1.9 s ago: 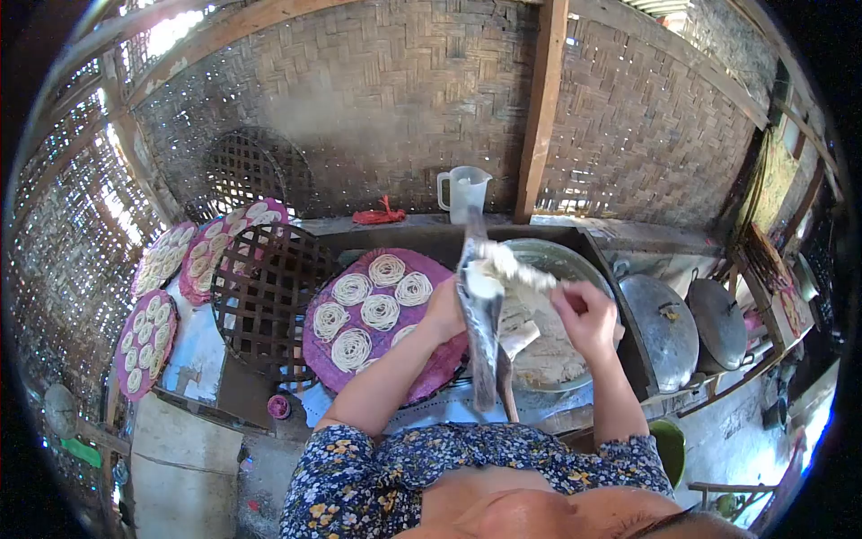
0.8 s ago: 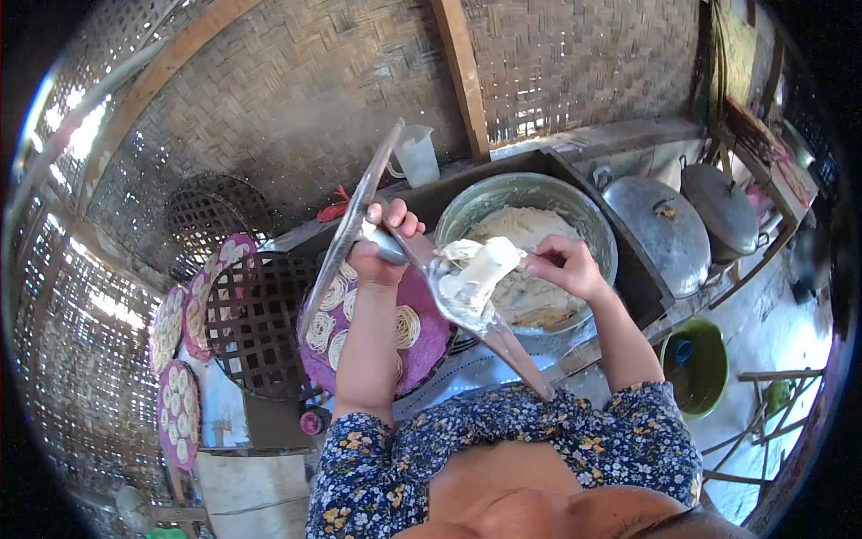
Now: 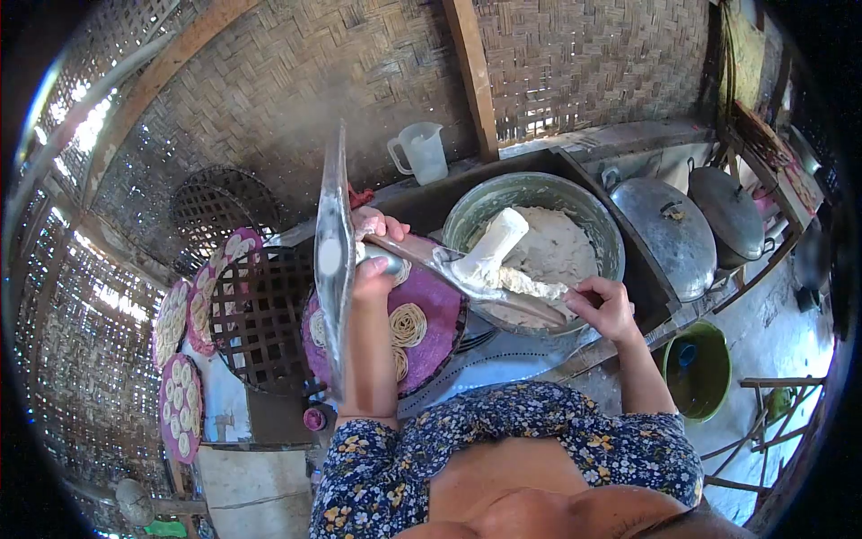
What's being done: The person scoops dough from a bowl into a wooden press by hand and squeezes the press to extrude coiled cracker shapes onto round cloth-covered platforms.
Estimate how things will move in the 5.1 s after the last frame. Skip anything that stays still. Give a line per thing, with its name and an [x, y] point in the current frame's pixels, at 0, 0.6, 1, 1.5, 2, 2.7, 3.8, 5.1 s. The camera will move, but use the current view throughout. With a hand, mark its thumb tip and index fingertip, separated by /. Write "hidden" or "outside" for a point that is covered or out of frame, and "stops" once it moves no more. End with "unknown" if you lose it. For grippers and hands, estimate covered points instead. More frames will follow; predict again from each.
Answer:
wooden press half with metal cylinder: [333, 253] [425, 303] [418, 302] [255, 297] [370, 321] [408, 290] [406, 279] [416, 263]
wooden press half with white plunger: [469, 275] [465, 235] [453, 229] [417, 299] [474, 253] [405, 273] [407, 248] [429, 245]
wooden dough spoon: [536, 287] [527, 263] [512, 255] hidden hidden hidden hidden hidden
left hand: [382, 264]/[372, 225] [466, 278]/[453, 262] [445, 276]/[432, 252] [296, 307]/[275, 278] [413, 351]/[416, 303] [431, 321]/[423, 286] [305, 232]/[326, 221] [299, 207]/[326, 206]
right hand: [570, 303]/[577, 295] [557, 288]/[565, 282] [551, 281]/[561, 276] [574, 279]/[515, 278] [484, 316]/[462, 213] [442, 353]/[417, 276] [474, 271]/[475, 279] [519, 298]/[503, 266]

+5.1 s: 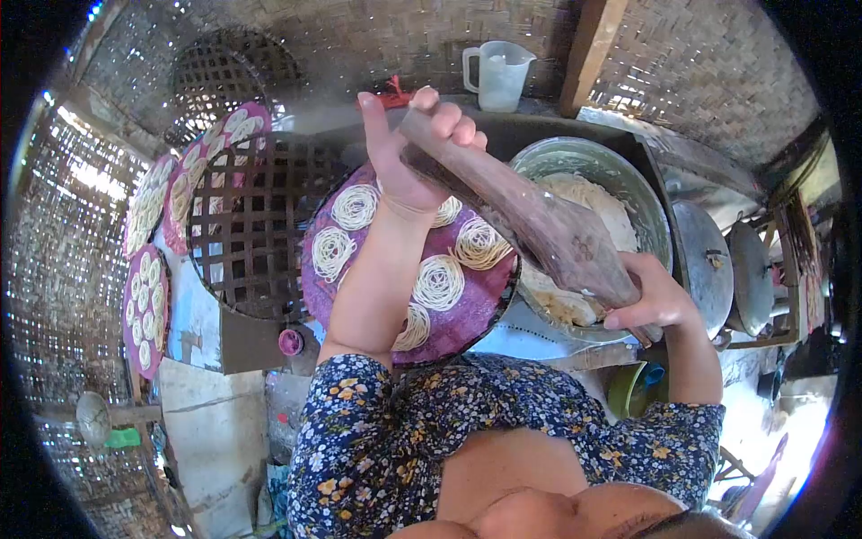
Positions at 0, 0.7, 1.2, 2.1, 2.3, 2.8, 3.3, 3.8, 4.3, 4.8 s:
wooden press half with metal cylinder: [519, 243] [523, 211] [562, 191] [598, 318] [605, 326] [587, 351] [575, 389] [559, 378] [557, 374] [531, 355]
wooden press half with white plunger: [545, 226] [551, 194] [591, 179] [621, 328] [630, 336] [599, 346] [578, 378] [567, 372] [564, 365] [539, 345]
left hand: [357, 98]/[412, 112] [509, 185]/[519, 200] [479, 237]/[478, 201] [450, 239]/[428, 234] [451, 243]/[426, 234] [453, 225]/[438, 218] [442, 194]/[453, 187] [458, 199]/[452, 188] [439, 222]/[451, 214] [432, 234]/[449, 218]
right hand: [611, 326]/[594, 269] [604, 286]/[591, 242] [633, 282]/[611, 247] [620, 434]/[615, 394] [621, 443]/[618, 402] [615, 445]/[613, 408] [609, 445]/[611, 409] [595, 433]/[598, 399] [591, 423]/[593, 390] [574, 397]/[578, 366]

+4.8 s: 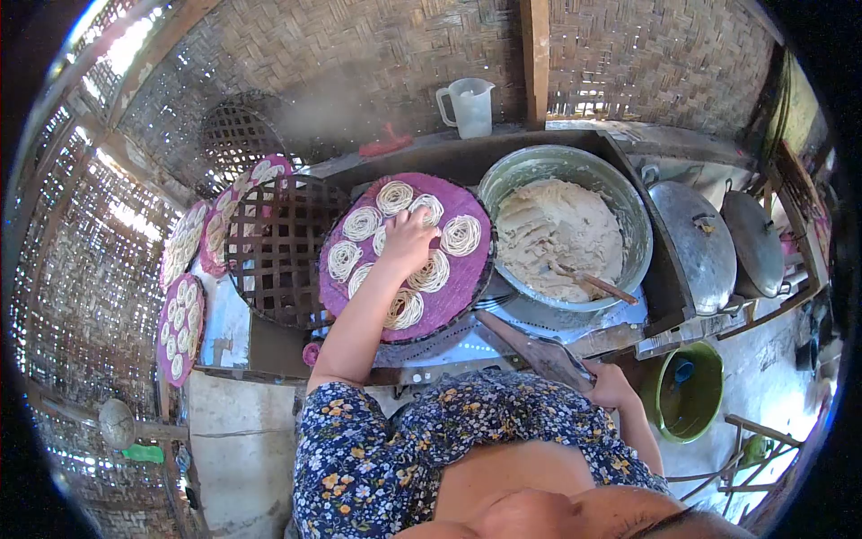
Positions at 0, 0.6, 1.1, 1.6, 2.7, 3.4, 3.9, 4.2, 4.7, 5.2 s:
wooden press half with metal cylinder: [539, 364] [500, 350] [504, 331] [504, 331] hidden hidden hidden hidden hidden hidden
wooden press half with white plunger: [550, 356] [508, 351] [509, 338] stops
round purple cloth with dough coils: [405, 256] [405, 256] [405, 256] [390, 260] [405, 257] [330, 252] [164, 327] [165, 330] [177, 330] [177, 331]
left hand: [424, 249]/[438, 234] [306, 287]/[298, 274] [329, 305]/[316, 295] [330, 300]/[321, 282] [332, 302]/[325, 282] [248, 303]/[243, 272] [140, 355]/[136, 338] [146, 360]/[144, 348] [158, 362]/[158, 352] [157, 361]/[156, 351]
right hand: [581, 397]/[583, 366] [533, 369]/[532, 330] [508, 310]/[512, 291] [476, 282]/[486, 274] [482, 202]/[490, 197] [398, 153]/[390, 140] [168, 267]/[167, 255] [176, 275]/[172, 270] [196, 279]/[191, 273] [196, 279]/[191, 272]

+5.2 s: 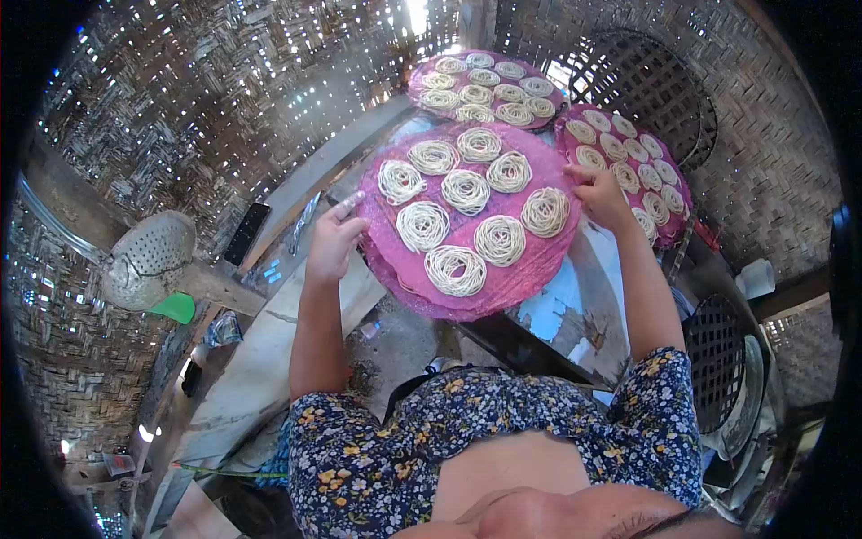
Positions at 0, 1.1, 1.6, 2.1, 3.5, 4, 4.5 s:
round purple cloth with orange print: hidden hidden hidden hidden [496, 290] [493, 307] [522, 443]
left hand: [366, 222]/[364, 196] [358, 214]/[357, 189] [347, 221]/[333, 197] [427, 266]/[406, 247] [512, 310]/[501, 293] [481, 328]/[476, 321] [493, 443]/[505, 437]
right hand: [579, 192]/[566, 169] [574, 199]/[566, 177] [586, 209]/[583, 184] [713, 342]/[724, 332] [689, 426]/[689, 419] [684, 413]/[685, 404] [599, 429]/[617, 396]

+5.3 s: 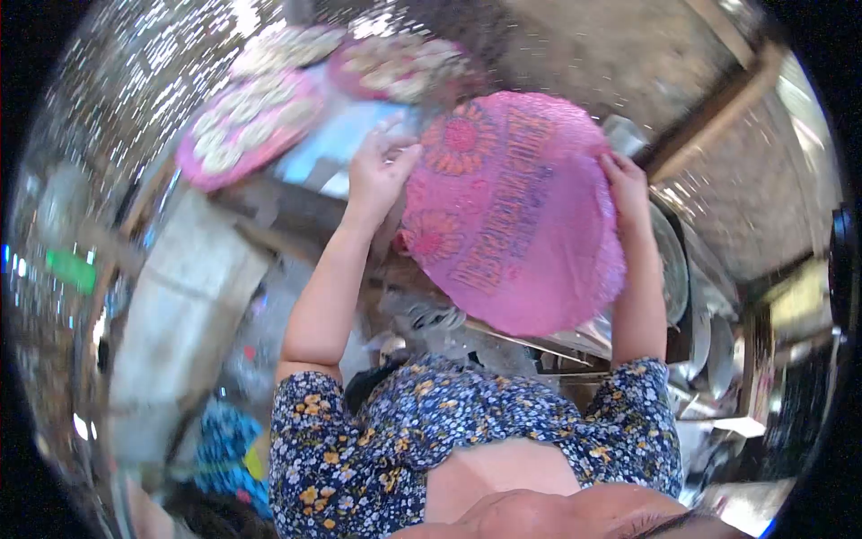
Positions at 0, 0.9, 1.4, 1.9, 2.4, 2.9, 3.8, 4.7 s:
wooden press half with metal cylinder: hidden [607, 350] [607, 350] [607, 350] [643, 375] [719, 289] [694, 249] [715, 268]
wooden press half with white plunger: [600, 365] [600, 365] [600, 365] [600, 365] [642, 376] [739, 271] [709, 236] [722, 257]
round purple cloth with orange print: [515, 212] [597, 236] [589, 231] [570, 237] [568, 224] [594, 226] stops
left hand: [418, 150]/[402, 116] [535, 233]/[519, 190] [521, 228]/[520, 195] [521, 238]/[487, 197] [514, 215]/[480, 174] [707, 104]/[749, 144] [594, 78]/[643, 79] [643, 94]/[695, 106]
right hand: [601, 156]/[594, 153] [669, 236]/[673, 232] [670, 246]/[678, 229] [620, 387]/[634, 347] [661, 419]/[656, 388] [733, 361]/[679, 338] [730, 291]/[704, 302] [738, 324]/[710, 312]

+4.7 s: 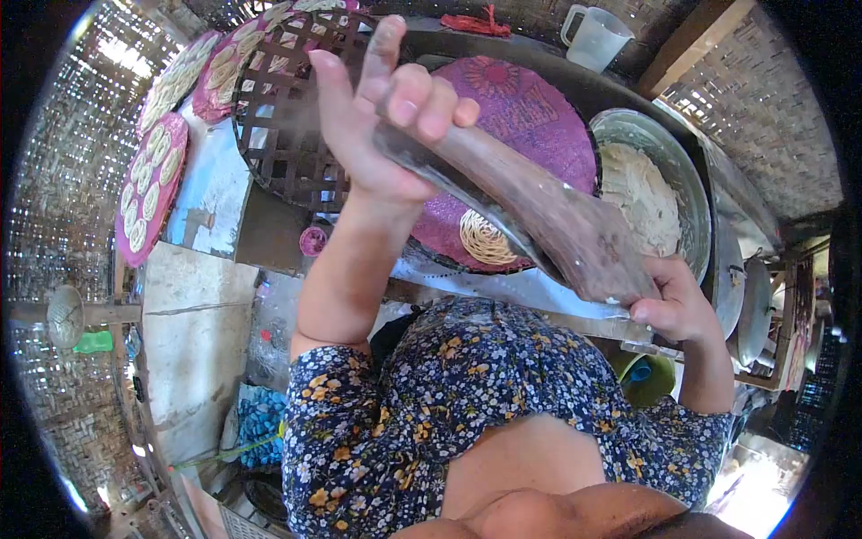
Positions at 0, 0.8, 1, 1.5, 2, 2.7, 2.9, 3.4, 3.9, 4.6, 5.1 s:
wooden press half with metal cylinder: [519, 240] [561, 196] [579, 172] [540, 163] [437, 187] [445, 179] [423, 154] [469, 205] [474, 174] [511, 137] [568, 120]
wooden press half with white plunger: [552, 218] [583, 187] [607, 163] [567, 142] [452, 158] [464, 146] [443, 123] [496, 179] [499, 160] [539, 128] [600, 122]
left hand: [309, 61]/[405, 12] [542, 181]/[546, 196] [509, 184]/[504, 180] [334, 39]/[427, 23] [264, 84]/[317, 40] [209, 81]/[264, 19] [170, 72]/[212, 1] [244, 66]/[323, 29] [463, 124]/[478, 137] [447, 161]/[441, 150] [370, 107]/[382, 101]
right hand: [634, 313]/[614, 278] [637, 282]/[622, 263] [651, 257]/[629, 247] [642, 222]/[598, 236] [517, 177]/[519, 225] [585, 204]/[580, 217] [552, 181]/[555, 182] [580, 236]/[579, 240] [574, 246]/[569, 223] [587, 213]/[580, 196] [638, 222]/[620, 203]

